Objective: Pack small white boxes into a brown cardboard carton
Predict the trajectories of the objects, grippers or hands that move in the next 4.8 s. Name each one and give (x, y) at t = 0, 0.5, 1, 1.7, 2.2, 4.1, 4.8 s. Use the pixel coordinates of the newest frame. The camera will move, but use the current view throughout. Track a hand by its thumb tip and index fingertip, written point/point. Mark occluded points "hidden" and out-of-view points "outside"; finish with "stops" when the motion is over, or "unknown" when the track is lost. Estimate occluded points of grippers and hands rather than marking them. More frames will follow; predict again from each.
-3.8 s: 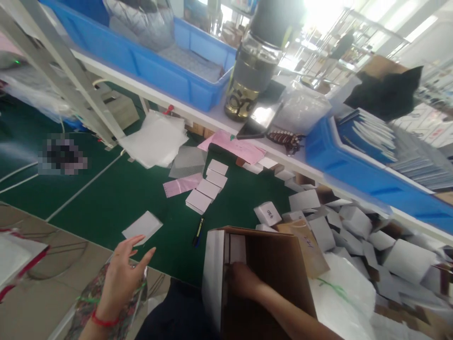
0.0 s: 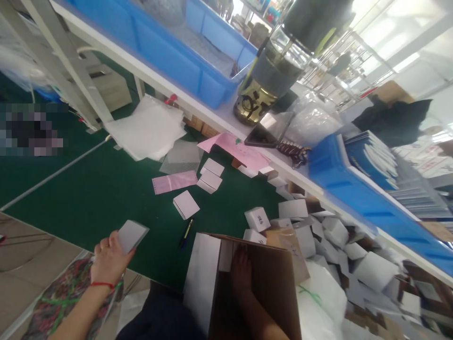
small white box: (186, 205) (186, 205) (181, 211) (266, 245) (229, 293) (225, 308) hidden
small white box: (130, 236) (132, 240) (143, 253) (144, 253) (145, 275) hidden outside
left hand: (133, 246)/(116, 233) (136, 252)/(120, 238) (144, 267)/(130, 251) (152, 250)/(144, 229) (147, 266)/(137, 255) unknown
right hand: (241, 265)/(238, 249) (212, 240)/(206, 228) (189, 223)/(169, 201) (279, 276)/(282, 201) (235, 334)/(224, 272) (236, 265)/(231, 264) (263, 331)/(265, 266)

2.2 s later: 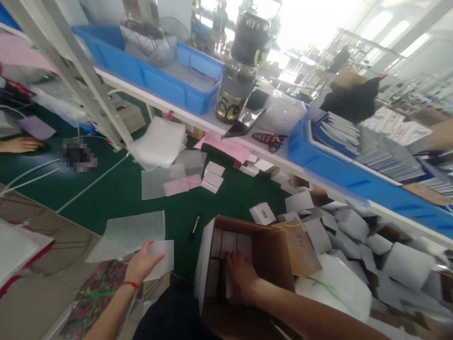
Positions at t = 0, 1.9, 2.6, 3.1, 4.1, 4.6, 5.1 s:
small white box: (232, 274) (222, 275) hidden hidden hidden hidden hidden
small white box: (160, 258) hidden (248, 283) (239, 286) hidden hidden hidden
brown carton with white outside: (244, 274) (244, 274) (244, 274) (246, 286) (242, 283) (241, 277) (237, 263)
right hand: (238, 307)/(227, 256) (231, 240)/(228, 242) (245, 278)/(257, 240) (240, 283)/(244, 264) unknown

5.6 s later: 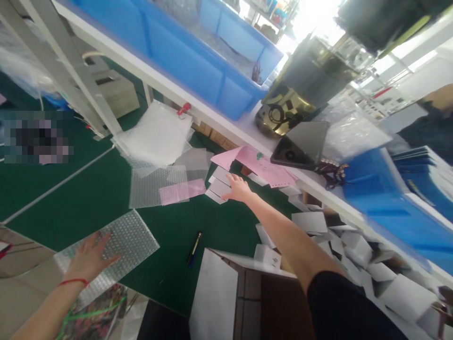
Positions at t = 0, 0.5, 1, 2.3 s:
bunch of small white boxes: (220, 185) (219, 193) (214, 202) outside
brown carton with white outside: (248, 300) (248, 300) (248, 300) outside
left hand: (116, 245)/(108, 234) (135, 250)/(124, 235) (138, 249)/(127, 234) outside/(239, 312)
right hand: (222, 198)/(226, 173) (215, 192)/(221, 175) (220, 219)/(217, 188) outside/(312, 319)

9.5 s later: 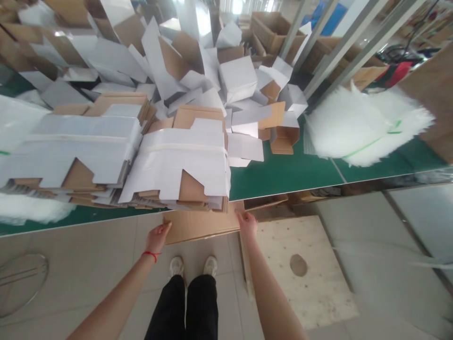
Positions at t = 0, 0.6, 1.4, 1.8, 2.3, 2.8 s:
large brown cardboard carton: (202, 225) (206, 254) (208, 257) (204, 259) (185, 263) (185, 258)
right hand: (238, 212)/(243, 221) (255, 259)/(249, 260) (211, 254)/(210, 250) (207, 251)/(207, 251) (186, 255)/(186, 252) (211, 264)/(229, 250)

